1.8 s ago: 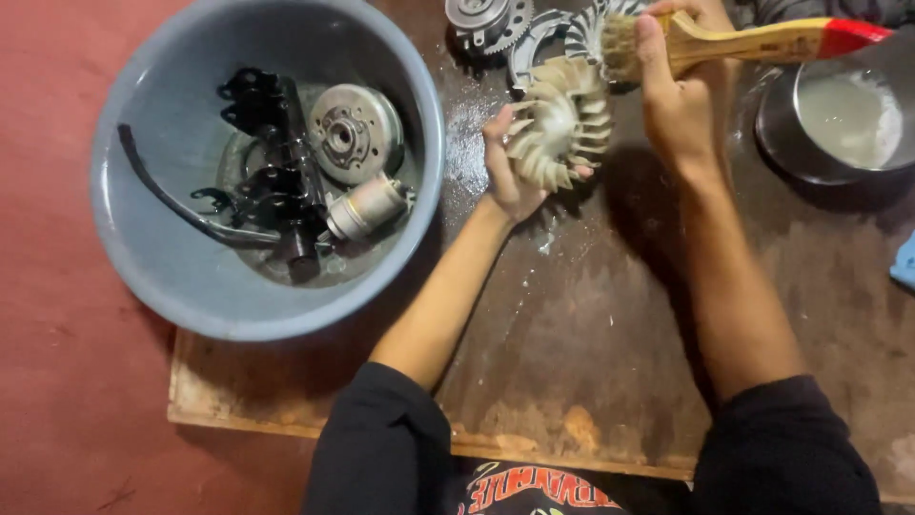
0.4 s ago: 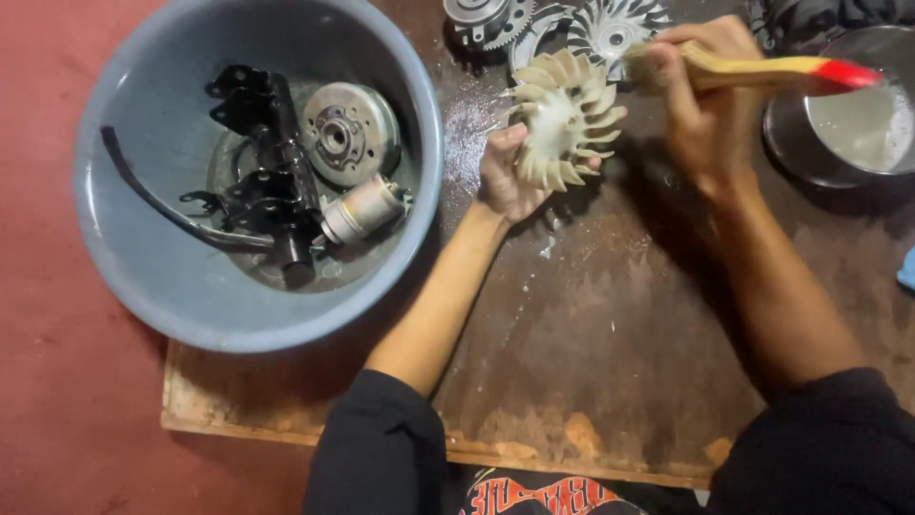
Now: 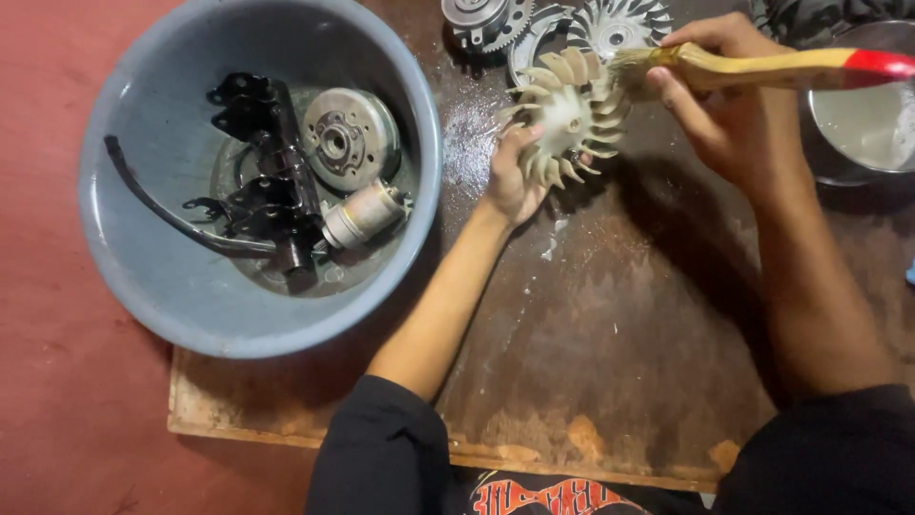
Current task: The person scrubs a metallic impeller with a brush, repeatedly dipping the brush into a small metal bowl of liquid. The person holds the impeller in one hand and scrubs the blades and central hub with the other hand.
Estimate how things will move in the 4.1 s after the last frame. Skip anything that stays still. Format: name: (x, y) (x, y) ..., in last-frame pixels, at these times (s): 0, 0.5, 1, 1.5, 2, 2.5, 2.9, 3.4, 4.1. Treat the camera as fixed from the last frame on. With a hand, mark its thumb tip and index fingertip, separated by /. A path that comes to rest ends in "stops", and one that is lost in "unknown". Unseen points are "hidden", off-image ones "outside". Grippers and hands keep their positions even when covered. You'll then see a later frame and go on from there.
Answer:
cream finned impeller: (568, 117) (578, 126) (525, 121) (516, 115) (523, 120) (526, 107) (521, 116) (546, 118) (576, 93)
wooden brush with red tip: (755, 67) (725, 84) (684, 101) (659, 101) (677, 80) (642, 96) (662, 92) (640, 195) (710, 138)
left hand: (534, 133)/(565, 122) (529, 150)/(532, 159) (530, 112)/(535, 77) (523, 111)/(559, 82) (524, 116)/(571, 100) (540, 131)/(566, 110) (520, 128)/(572, 90) (547, 129)/(565, 95) (584, 133)/(597, 88)
right hand: (661, 75)/(678, 53) (662, 70)/(666, 56) (608, 105)/(614, 92) (586, 101)/(585, 94) (573, 76)/(579, 72) (562, 105)/(570, 98) (584, 110)/(595, 105) (594, 182)/(582, 138) (661, 118)/(656, 106)

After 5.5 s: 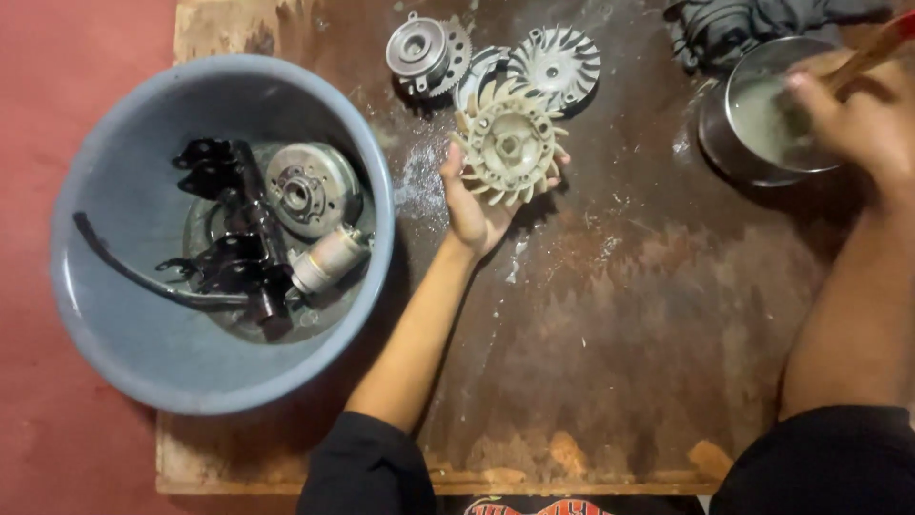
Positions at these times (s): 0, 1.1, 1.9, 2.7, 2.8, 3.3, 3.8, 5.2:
cream finned impeller: (509, 142) (515, 136) (513, 134) (524, 124) (514, 125) (508, 131) (506, 128) (509, 119)
wooden brush with red tip: (846, 74) (592, 122) (570, 74) (652, 60) (635, 73) (604, 113) (586, 134) (526, 207)
left hand: (446, 140)/(537, 120) (488, 148)/(522, 136) (504, 163)/(519, 153) (521, 169)/(521, 157) (524, 166)/(525, 148) (496, 145)/(526, 133) (490, 147)/(515, 136) (460, 153)/(496, 151)
right hand: (798, 90)/(801, 89) (531, 110)/(535, 104) (526, 72)/(534, 79) (564, 69)/(562, 78) (558, 71)/(561, 80) (529, 137)/(527, 135) (529, 135)/(543, 140) (487, 169)/(499, 165)

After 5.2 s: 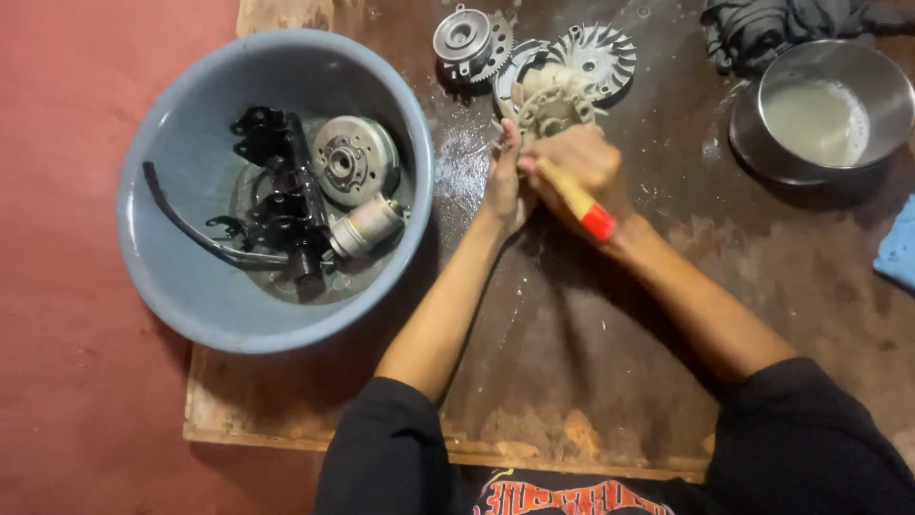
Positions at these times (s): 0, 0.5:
wooden brush with red tip: (566, 190) (711, 93)
left hand: (501, 139)/(536, 140) (483, 119)/(537, 100)
right hand: (531, 149)/(542, 148) (636, 108)/(627, 114)

